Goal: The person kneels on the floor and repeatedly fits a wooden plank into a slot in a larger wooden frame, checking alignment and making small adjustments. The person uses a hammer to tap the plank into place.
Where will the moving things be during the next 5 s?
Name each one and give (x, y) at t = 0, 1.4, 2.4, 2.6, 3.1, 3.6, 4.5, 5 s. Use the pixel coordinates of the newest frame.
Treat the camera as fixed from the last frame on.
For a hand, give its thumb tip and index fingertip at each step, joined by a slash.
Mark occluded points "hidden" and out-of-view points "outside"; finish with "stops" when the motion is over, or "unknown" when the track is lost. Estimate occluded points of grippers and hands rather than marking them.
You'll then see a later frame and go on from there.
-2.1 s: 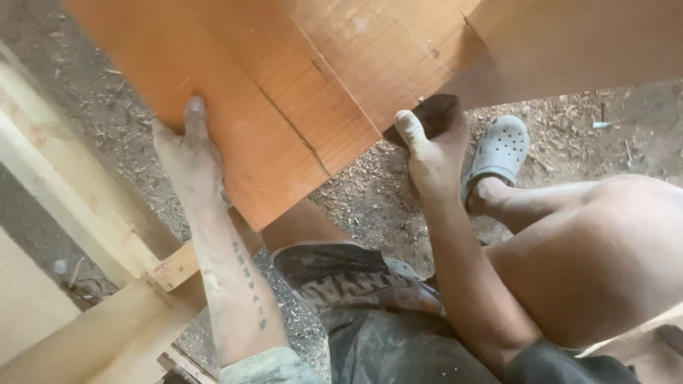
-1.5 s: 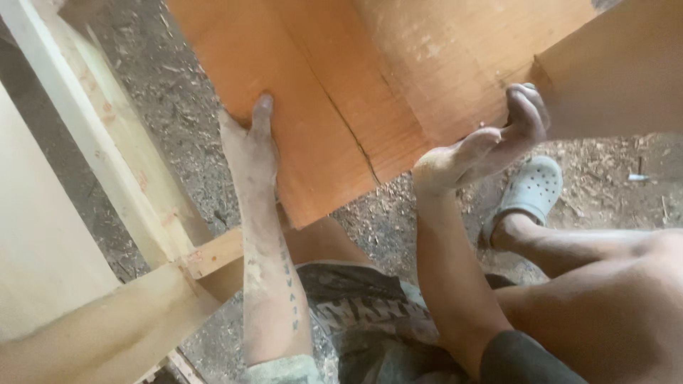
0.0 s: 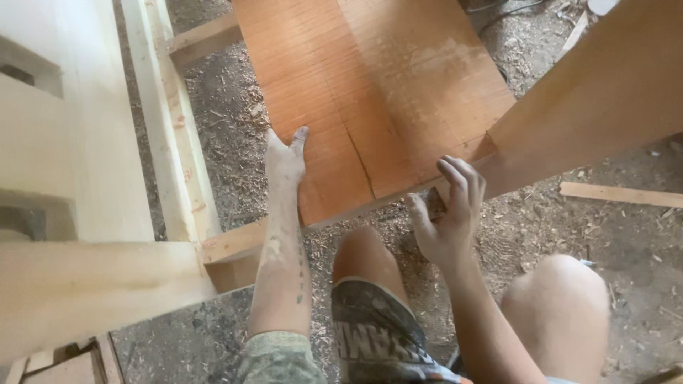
orange-brown wooden plank with a crack: (326, 96) (328, 100) (328, 110) (325, 114) (325, 108) (321, 96) (311, 69) (339, 65)
left hand: (306, 128)/(273, 126) (388, 160)/(359, 132) (381, 165)/(353, 135) (381, 165)/(354, 136) (383, 163)/(354, 134) (311, 141)/(263, 136) (278, 122)/(290, 134) (314, 108)/(331, 120)
right hand: (415, 196)/(442, 162) (555, 142)/(647, 117) (538, 146)/(630, 127) (540, 151)/(630, 127) (551, 143)/(643, 118) (478, 213)/(491, 199) (370, 180)/(371, 191) (384, 146)/(392, 148)

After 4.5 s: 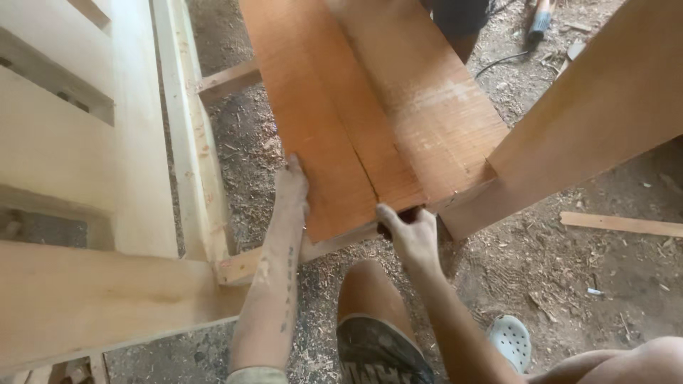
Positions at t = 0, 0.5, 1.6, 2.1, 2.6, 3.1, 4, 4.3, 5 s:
orange-brown wooden plank with a crack: (326, 107) (353, 103) (364, 123) (370, 125) (369, 123) (371, 134) (374, 151) (370, 136) (359, 99)
left hand: (293, 153)/(302, 165) (327, 141)/(341, 152) (413, 181)/(365, 155) (404, 172)/(370, 148) (400, 170)/(366, 150) (399, 189)/(380, 179) (407, 171)/(397, 161) (403, 177)/(393, 170) (403, 171)/(399, 162)
right hand: (381, 206)/(382, 216) (395, 172)/(403, 174) (396, 168)/(398, 155) (383, 170)/(390, 133) (384, 183)/(384, 161) (377, 198)/(373, 183) (384, 188)/(390, 138) (401, 204)/(390, 200) (382, 186)/(391, 140)

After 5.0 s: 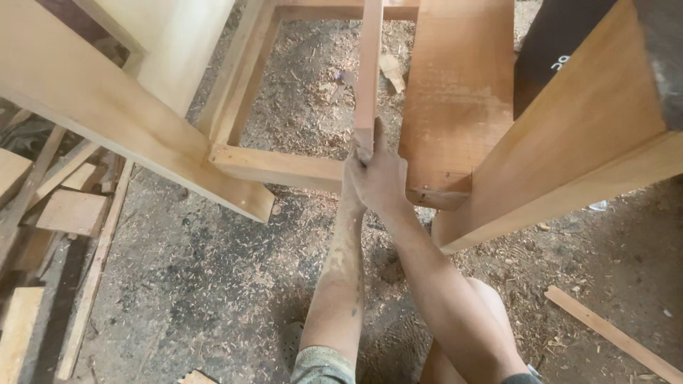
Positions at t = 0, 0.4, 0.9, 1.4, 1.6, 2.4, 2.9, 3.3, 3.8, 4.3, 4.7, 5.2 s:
orange-brown wooden plank with a crack: (369, 64) (368, 54) (372, 42) (372, 59) (375, 71) (379, 87) (379, 91) (378, 90) (373, 61) (366, 50) (337, 47) (335, 75)
left hand: (380, 150)/(382, 141) (372, 147)/(379, 135) (371, 142)/(374, 123) (380, 152)/(363, 121) (386, 148)/(371, 121) (385, 156)/(363, 124) (391, 155)/(363, 124) (389, 155)/(362, 121) (380, 149)/(372, 124) (365, 149)/(341, 113) (309, 140)/(313, 106) (312, 156)/(322, 134)
right hand: (354, 152)/(382, 117) (354, 155)/(382, 116) (355, 150)/(381, 112) (356, 143)/(375, 111) (350, 138)/(386, 93) (361, 136)/(365, 113) (362, 137)/(365, 115) (362, 137)/(365, 112) (357, 135)/(387, 93) (349, 144)/(346, 134) (326, 139)/(332, 134) (340, 161)/(339, 164)

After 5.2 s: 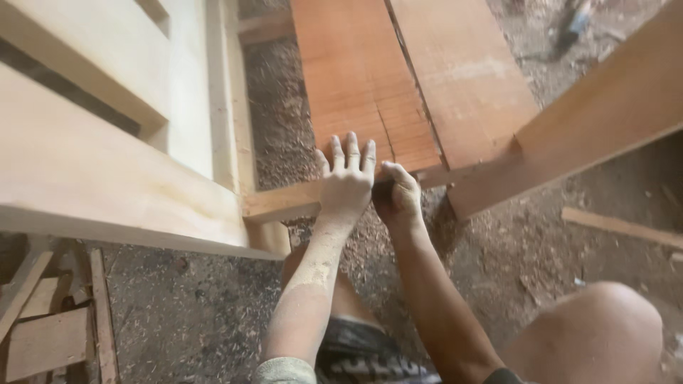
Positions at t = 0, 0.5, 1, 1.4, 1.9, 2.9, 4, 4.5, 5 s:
orange-brown wooden plank with a crack: (357, 80) (374, 104) (359, 97) (358, 78) (358, 80) (373, 123) (382, 147) (389, 143) (380, 136)
left hand: (364, 166)/(369, 140) (328, 161)/(328, 115) (320, 84)/(310, 81) (341, 72)/(309, 51) (346, 73)/(306, 51) (370, 125)/(312, 106) (368, 131)/(333, 115) (396, 155)/(392, 131) (390, 152)/(388, 128)
right hand: (389, 161)/(389, 164) (433, 232)/(430, 200) (649, 186)/(676, 174) (617, 155)/(632, 146) (617, 140)/(629, 134) (433, 182)/(450, 185) (443, 189)/(454, 192) (433, 219)/(438, 219) (424, 197)/(422, 195)

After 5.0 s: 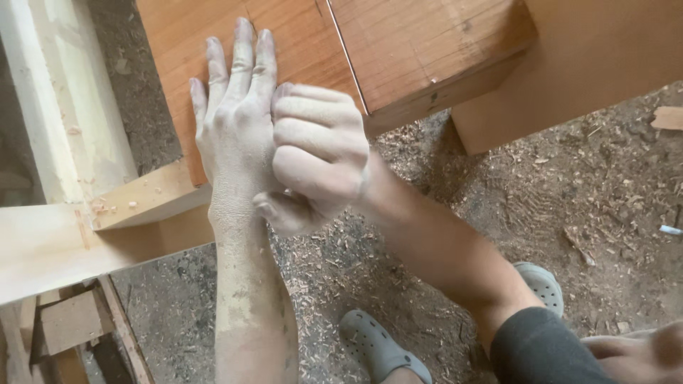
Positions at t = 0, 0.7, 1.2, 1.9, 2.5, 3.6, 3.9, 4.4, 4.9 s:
orange-brown wooden plank with a crack: (251, 53) (255, 60) (248, 51) outside (220, 17) (219, 17) (233, 36) (235, 33) (231, 18)
left hand: (281, 80)/(270, 32) (216, 94)/(186, 91) (207, 100)/(184, 102) (183, 127)/(182, 115) (204, 136)/(199, 124) (210, 140)/(199, 122) (211, 142)/(201, 126) (207, 147)/(200, 129) (201, 152)/(195, 135)
right hand: (260, 198)/(299, 174) (328, 239)/(355, 253) (357, 126)/(428, 73) (369, 109)/(405, 70) (327, 107)/(348, 67) (338, 123)/(359, 78) (361, 125)/(414, 54) (366, 81)/(384, 94) (358, 84)/(364, 88)

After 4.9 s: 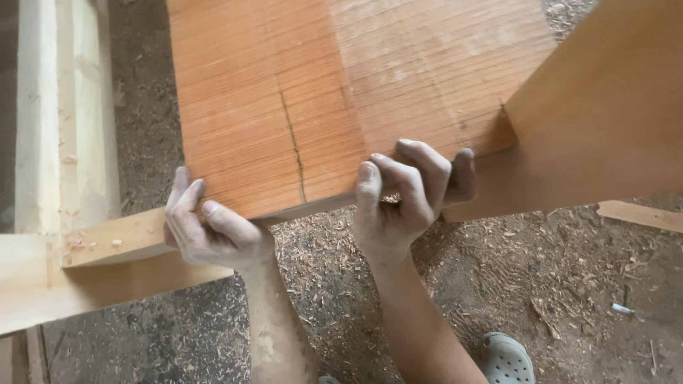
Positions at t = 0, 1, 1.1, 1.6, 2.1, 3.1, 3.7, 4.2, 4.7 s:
orange-brown wooden plank with a crack: (265, 94) (261, 80) (263, 82) (263, 87) (271, 84) outside outside outside outside
left hand: (208, 202)/(203, 185) (209, 199)/(203, 184) (209, 198)/(203, 183) (210, 199)/(207, 182) (223, 114)/(221, 131) (262, 55)/(251, 60) (326, 150)/(190, 36) (353, 145)/(287, 96) (359, 135)/(287, 82)
right hand: (369, 162)/(372, 165) (364, 160)/(377, 169) (366, 162)/(377, 171) (369, 157)/(380, 166) (357, 202)/(340, 195) (317, 102)/(327, 86) (246, 109)/(252, 35) (275, 137)/(262, 60) (284, 130)/(275, 90)

